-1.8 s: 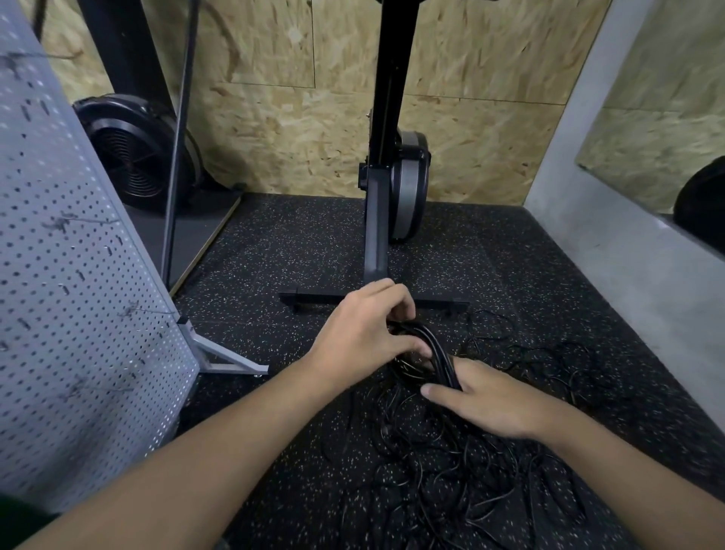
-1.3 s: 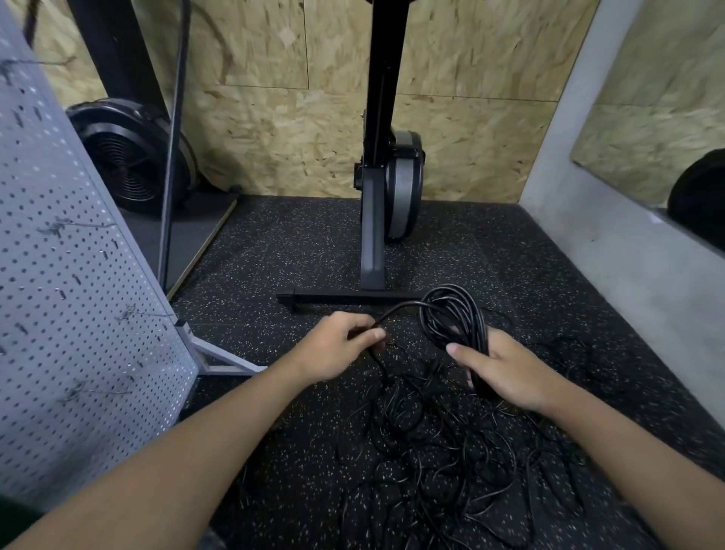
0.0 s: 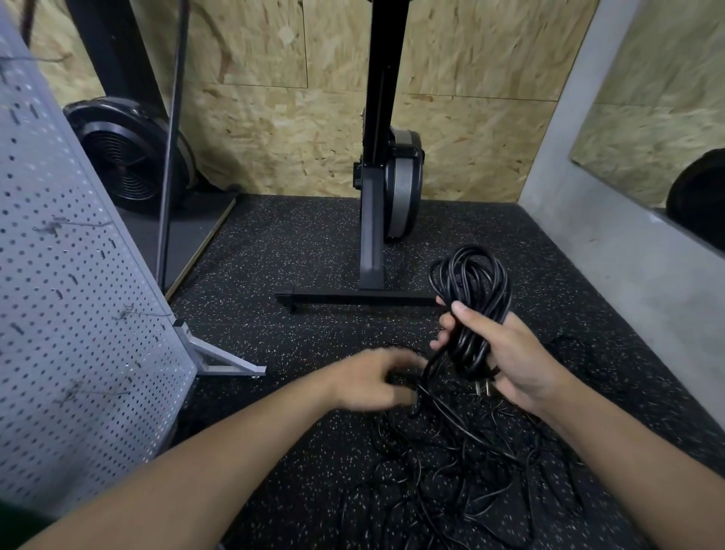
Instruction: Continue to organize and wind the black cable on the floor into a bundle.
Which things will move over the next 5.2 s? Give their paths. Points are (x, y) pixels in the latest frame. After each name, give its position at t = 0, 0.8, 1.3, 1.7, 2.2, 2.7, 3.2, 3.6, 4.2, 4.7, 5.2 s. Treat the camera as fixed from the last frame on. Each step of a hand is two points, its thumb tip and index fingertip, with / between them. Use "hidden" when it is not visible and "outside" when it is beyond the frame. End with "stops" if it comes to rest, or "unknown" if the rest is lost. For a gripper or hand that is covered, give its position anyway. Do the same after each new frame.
black power cable: (472, 306) (486, 302) (524, 298) (528, 303) (456, 347) (428, 358) (447, 344) (436, 344) (429, 342) (482, 305) (512, 308)
left hand: (417, 394)/(429, 370) (421, 392)/(430, 394) (409, 349)/(398, 343) (417, 358)/(385, 367) (430, 321)/(417, 319) (400, 313)/(379, 319) (389, 308)/(390, 314) (392, 313)/(398, 319) (391, 309)/(395, 317) (421, 396)/(436, 399) (412, 377)/(402, 394)
right hand: (450, 307)/(436, 316) (461, 298)/(448, 299) (500, 290)/(490, 297) (503, 303)/(510, 330) (447, 324)/(424, 357) (416, 382)/(429, 388) (434, 364)/(445, 380) (411, 347)/(420, 348) (406, 356)/(408, 359) (457, 313)/(440, 303) (484, 320)/(494, 336)

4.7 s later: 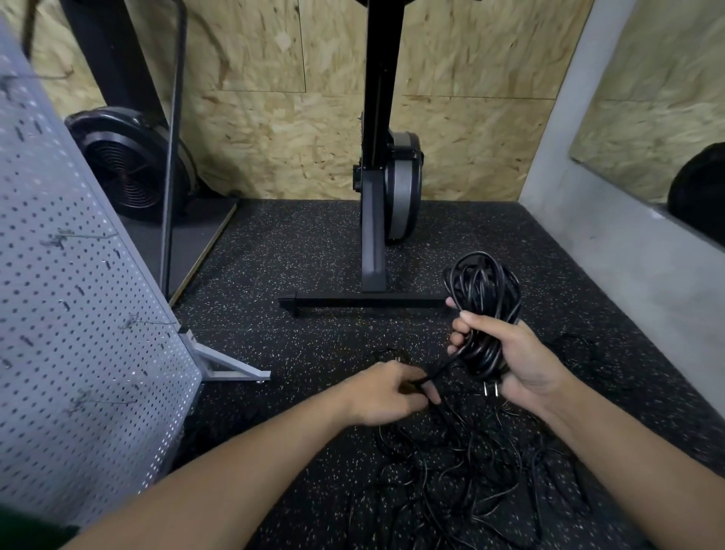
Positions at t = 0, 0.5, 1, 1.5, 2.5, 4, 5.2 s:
black power cable: (483, 308) (513, 310) (453, 352) (425, 380) (446, 326) (476, 302) (433, 364)
left hand: (424, 399)/(439, 402) (415, 380)/(405, 398) (438, 338)/(421, 319) (431, 354)/(441, 337) (400, 338)/(411, 351) (413, 411)/(402, 427) (412, 329)/(396, 337)
right hand: (458, 317)/(441, 307) (486, 323)/(495, 339) (440, 339)/(437, 378) (409, 409)/(415, 403) (445, 330)/(460, 311) (455, 302)/(490, 282) (427, 377)/(415, 356)

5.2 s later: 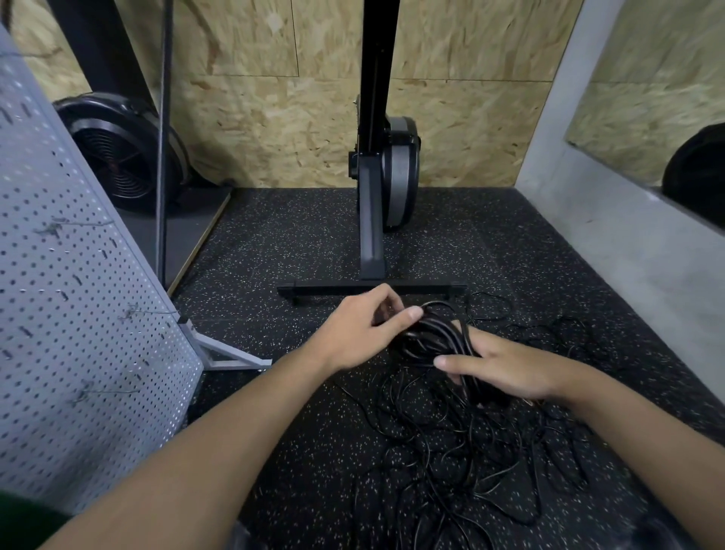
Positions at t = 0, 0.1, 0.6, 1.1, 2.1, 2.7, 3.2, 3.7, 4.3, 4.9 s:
black power cable: (439, 346) (449, 335) (457, 342) (423, 402) (444, 312) (454, 305) (435, 348) (407, 399) (413, 405) (436, 363)
left hand: (418, 311)/(402, 320) (398, 305)/(385, 329) (397, 283)/(393, 282) (418, 287)/(412, 280) (410, 342)/(413, 350) (445, 362)/(442, 362) (425, 380)/(423, 381) (427, 396)/(400, 355) (424, 399)/(412, 376) (403, 361)/(405, 384)
right hand: (434, 359)/(421, 339) (446, 344)/(441, 339) (444, 343)/(457, 364) (420, 416)/(447, 425) (447, 345)/(460, 299) (452, 326)/(468, 285) (454, 380)/(457, 332) (433, 445)/(418, 361) (450, 430)/(431, 388) (448, 396)/(452, 370)

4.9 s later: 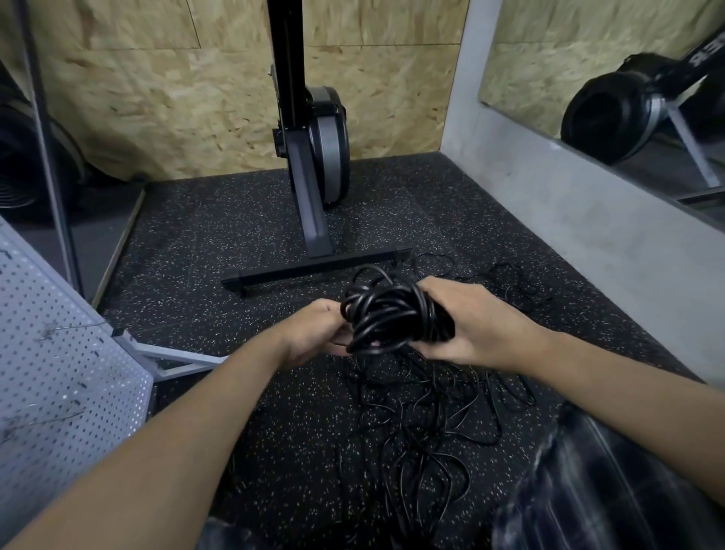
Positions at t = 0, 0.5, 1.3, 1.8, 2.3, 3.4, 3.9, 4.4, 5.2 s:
black power cable: (395, 314) (430, 240) (400, 344) (383, 324) (400, 271) (399, 326) (376, 334) (381, 307) (418, 285)
left hand: (365, 320)/(370, 341) (408, 325)/(408, 345) (419, 301)/(404, 296) (368, 278)/(382, 287) (365, 300)/(386, 314) (417, 296)/(404, 294) (372, 295)/(373, 293) (338, 284)/(354, 293) (430, 314)/(410, 342)
right hand: (411, 340)/(411, 316) (428, 282)/(441, 254) (424, 351)/(412, 325) (403, 340)/(394, 282) (408, 305)/(414, 234) (417, 338)/(406, 306) (403, 344)/(380, 285) (401, 327)/(389, 268) (442, 308)/(442, 274)

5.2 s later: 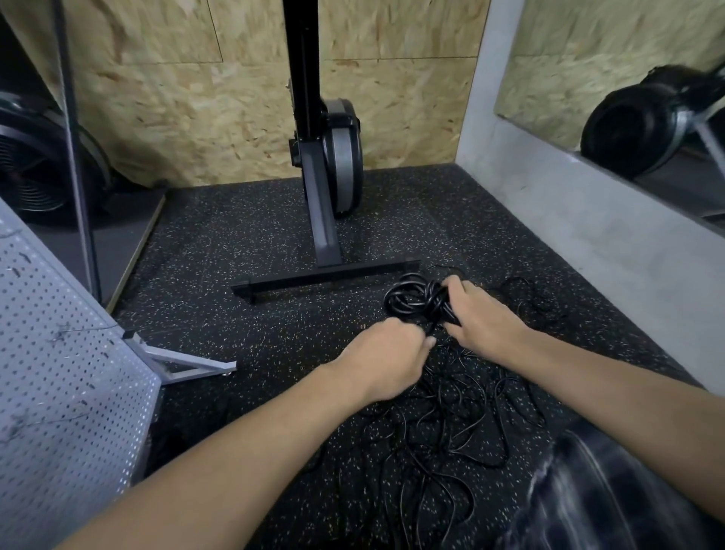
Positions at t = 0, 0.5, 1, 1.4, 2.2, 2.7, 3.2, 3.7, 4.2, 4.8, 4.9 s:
black power cable: (420, 301) (394, 353) (381, 345) (393, 306) (399, 295) (426, 292) (408, 340) (395, 322) (413, 291) (425, 298) (422, 296)
left hand: (430, 332)/(410, 359) (402, 316)/(397, 315) (362, 305)/(366, 320) (356, 293)/(381, 308) (381, 314)/(389, 326) (415, 337)/(410, 345) (415, 337)/(379, 321) (355, 309)/(349, 331) (391, 341)/(397, 341) (406, 315)/(412, 308) (409, 305)/(404, 286)
right hand: (445, 325)/(446, 290) (421, 365)/(401, 325) (405, 361)/(382, 300) (407, 340)/(404, 274) (407, 330)/(403, 273) (445, 313)/(446, 276) (433, 350)/(412, 309) (412, 347)/(397, 300) (424, 315)/(427, 257) (444, 320)/(444, 275) (440, 321)/(442, 277)

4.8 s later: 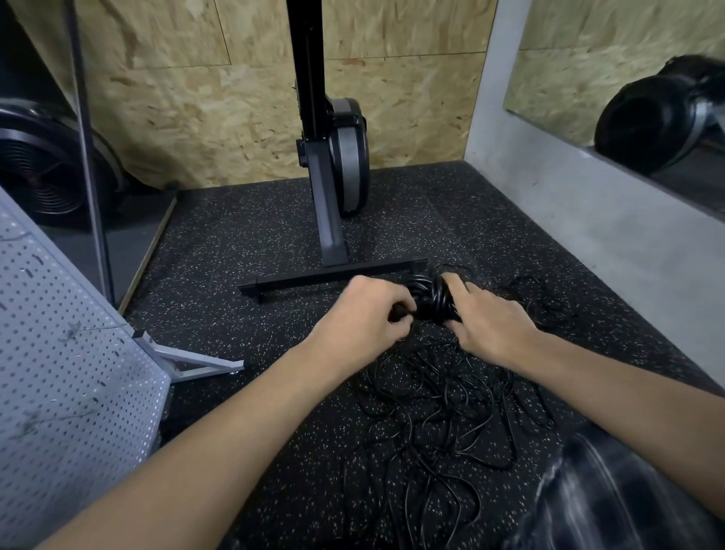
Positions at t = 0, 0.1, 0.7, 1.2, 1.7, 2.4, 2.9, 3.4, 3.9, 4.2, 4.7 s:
black power cable: (427, 297) (424, 295) (421, 286) (413, 287) (407, 291) (401, 293) (401, 303) (405, 293) (410, 296) (407, 305) (404, 309)
left hand: (407, 314)/(414, 307) (410, 305)/(404, 286) (418, 297)/(398, 289) (408, 291)/(389, 300) (395, 282)/(373, 274) (386, 290)/(384, 275) (393, 307)/(387, 283) (391, 299)/(404, 273) (398, 294)/(412, 273) (393, 311)/(408, 289) (387, 307)/(398, 296)
right hand: (447, 320)/(447, 274) (443, 321)/(445, 276) (426, 312)/(431, 267) (426, 313)/(429, 259) (418, 317)/(422, 260) (413, 320)/(412, 259) (407, 338)/(399, 271) (406, 303)/(404, 287) (411, 300)/(409, 291) (403, 314)/(407, 303) (400, 328)/(408, 309)

